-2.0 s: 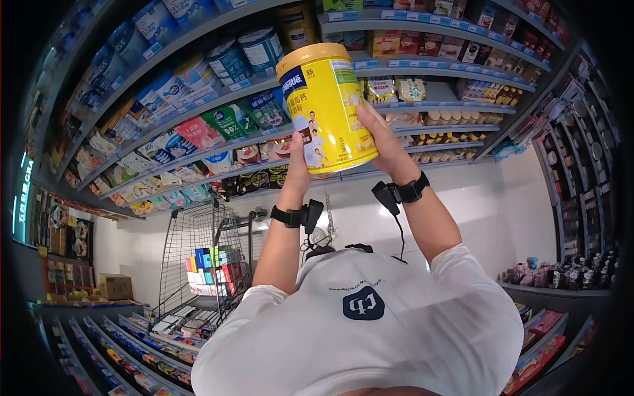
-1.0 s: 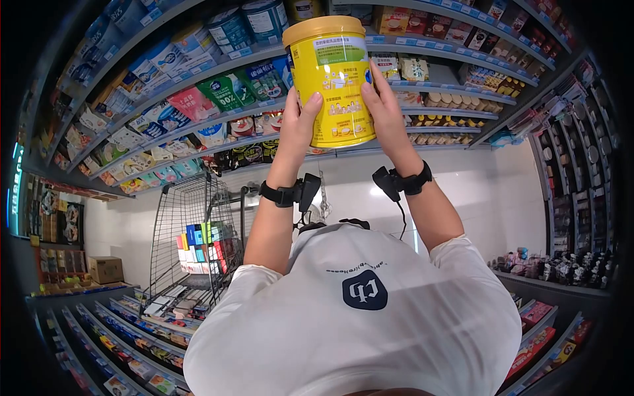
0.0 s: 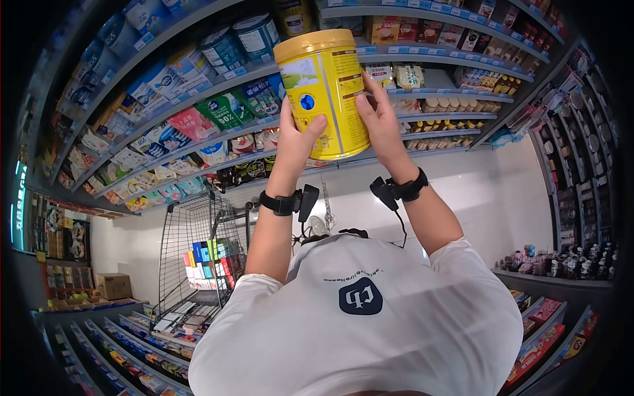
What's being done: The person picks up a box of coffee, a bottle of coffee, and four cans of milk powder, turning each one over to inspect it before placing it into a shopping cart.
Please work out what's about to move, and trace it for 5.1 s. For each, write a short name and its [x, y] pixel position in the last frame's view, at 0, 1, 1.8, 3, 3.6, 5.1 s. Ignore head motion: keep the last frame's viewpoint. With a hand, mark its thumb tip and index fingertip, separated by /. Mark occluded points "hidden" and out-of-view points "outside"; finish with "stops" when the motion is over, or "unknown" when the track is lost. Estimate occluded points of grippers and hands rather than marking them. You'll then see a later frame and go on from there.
yellow Nestle milk powder can: [325, 96] [320, 93] [315, 79] [315, 127] [260, 180] [165, 212]
left hand: [327, 118]/[304, 92] [297, 104]/[300, 87] [310, 91]/[289, 77] [328, 139]/[269, 112] [229, 180]/[254, 172] [137, 219]/[157, 206]
right hand: [355, 99]/[364, 77] [354, 99]/[344, 78] [358, 83]/[362, 60] [335, 139]/[348, 90] [273, 155]/[259, 166] [153, 183]/[154, 198]

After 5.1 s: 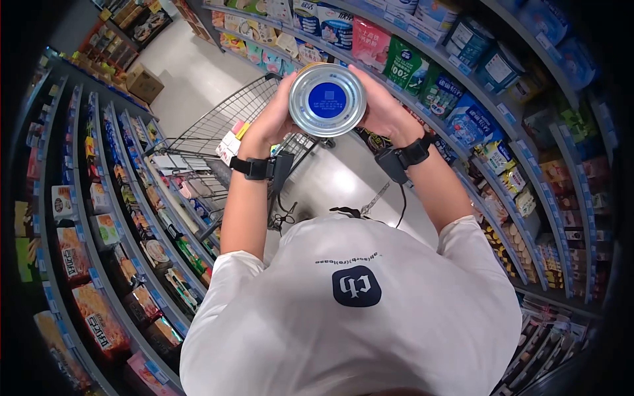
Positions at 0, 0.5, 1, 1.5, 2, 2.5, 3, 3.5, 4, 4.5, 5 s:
yellow Nestle milk powder can: [327, 98] [307, 93] [267, 102] [269, 108] [262, 92] [266, 108] [258, 111] stops
left hand: [292, 71]/[319, 81] [277, 93]/[279, 90] [261, 137]/[221, 92] [267, 131]/[237, 106] [258, 89]/[249, 89] [259, 106]/[251, 109] [253, 108]/[244, 111] [249, 111]/[240, 114] [253, 138]/[250, 141] [266, 163]/[261, 164] [263, 162]/[259, 164]
right hand: [353, 66]/[328, 74] [328, 94]/[336, 68] [265, 124]/[274, 74] [264, 103]/[271, 87] [260, 82]/[262, 75] [263, 101]/[269, 96] [258, 104]/[263, 98] [268, 108]/[274, 108] [300, 114]/[301, 114] [396, 229]/[396, 234] [400, 230]/[397, 231]

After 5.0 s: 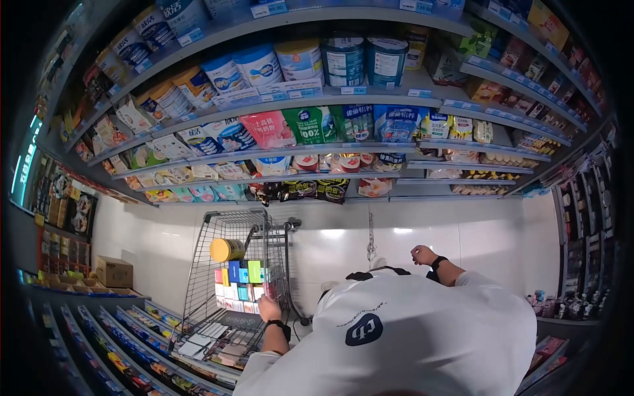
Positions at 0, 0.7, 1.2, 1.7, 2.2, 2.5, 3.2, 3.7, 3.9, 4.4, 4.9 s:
teal Nestle milk powder can: [386, 61] [386, 61] [386, 61] [385, 57] [392, 60] [400, 62] [378, 116] [371, 154] [368, 161] [357, 170] [357, 172]
left hand: [268, 294]/[266, 297] [271, 285]/[257, 272] [345, 126]/[339, 113] [391, 70]/[364, 51] [393, 82]/[365, 53] [401, 85]/[374, 55] [391, 120]/[352, 96] [351, 183]/[339, 160] [368, 195]/[338, 158] [346, 198]/[343, 172] [352, 202]/[327, 164]
right hand: [412, 252]/[411, 255] [421, 241]/[420, 245] [420, 105]/[424, 93] [391, 64]/[403, 42] [398, 76]/[411, 48] [404, 82]/[422, 49] [416, 117]/[391, 105] [400, 169]/[378, 158] [387, 179]/[387, 155] [392, 184]/[375, 164] [394, 192]/[399, 157]

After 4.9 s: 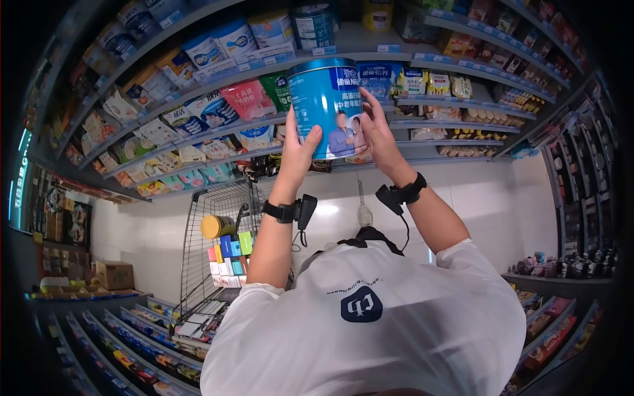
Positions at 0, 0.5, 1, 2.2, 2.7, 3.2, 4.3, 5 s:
teal Nestle milk powder can: [327, 109] [336, 113] [326, 118] [329, 91] [317, 80] [324, 72] [246, 143] [214, 164]
left hand: [321, 127]/[298, 105] [316, 126]/[300, 107] [300, 131]/[314, 123] [309, 109]/[309, 97] [297, 92]/[309, 87] [324, 76]/[304, 71] [210, 140]/[237, 151] [183, 164]/[205, 171]
right hand: [361, 116]/[365, 90] [352, 118]/[357, 96] [349, 118]/[341, 103] [359, 85]/[351, 76] [351, 78]/[356, 59] [339, 80]/[345, 54] [248, 114]/[238, 141] [215, 136]/[205, 165]

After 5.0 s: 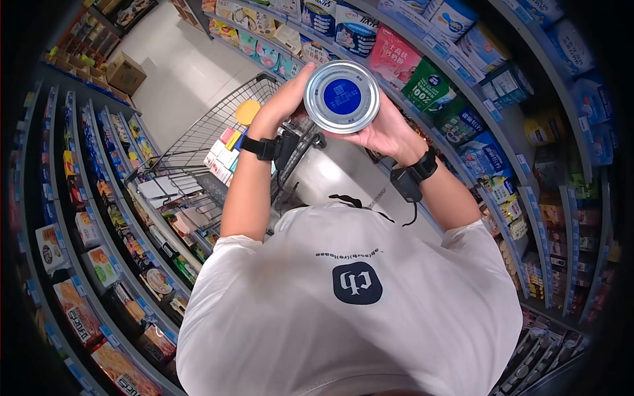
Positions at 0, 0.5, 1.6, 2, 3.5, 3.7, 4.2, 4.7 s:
teal Nestle milk powder can: [342, 97] [284, 91] [261, 87] [265, 110] [271, 126] [238, 95] stops
wire shopping cart: [215, 168] [215, 168] [215, 168] [215, 168] [215, 168] [215, 168] [228, 165] [217, 150]
left hand: [313, 63]/[325, 91] [234, 61]/[259, 77] [259, 102]/[240, 83] [259, 115]/[258, 117] [265, 131]/[272, 141] [247, 133]/[252, 141] [244, 198]/[245, 205] [237, 180]/[240, 187]
right hand: [372, 77]/[333, 88] [285, 75]/[255, 87] [263, 96]/[262, 59] [276, 116]/[263, 90] [269, 121]/[274, 109] [275, 117]/[280, 109] [287, 134]/[291, 134] [272, 114]/[277, 114]

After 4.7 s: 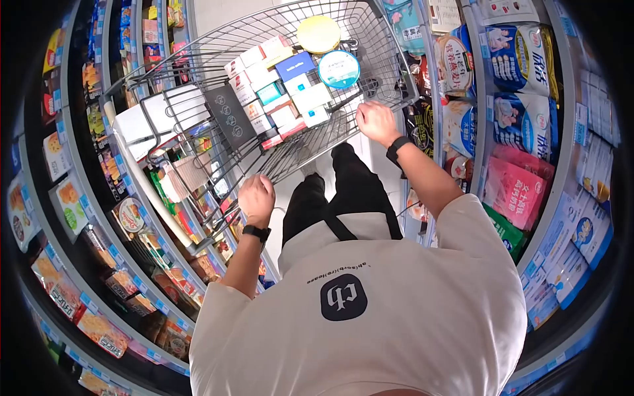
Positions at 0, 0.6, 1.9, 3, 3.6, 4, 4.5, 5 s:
light blue milk powder can with gold lid: [541, 294] [541, 294] [541, 294] [540, 295] [542, 297] [541, 301] [520, 312] [506, 334]
wire shopping cart: [256, 109] [248, 64] [283, 38] [283, 11] stops
left hand: [263, 175]/[262, 184] [251, 122]/[251, 133] [292, 118]/[290, 101] [537, 314]/[546, 323] [525, 322]/[545, 319] [525, 322]/[550, 314] [508, 310]/[535, 316] [462, 364]/[507, 352]
right hand: [359, 111]/[363, 115] [353, 54]/[357, 60] [366, 257]/[360, 257] [525, 316]/[537, 326] [526, 306]/[532, 325] [526, 314]/[527, 338] [502, 349]/[492, 378] [466, 381]/[495, 366]

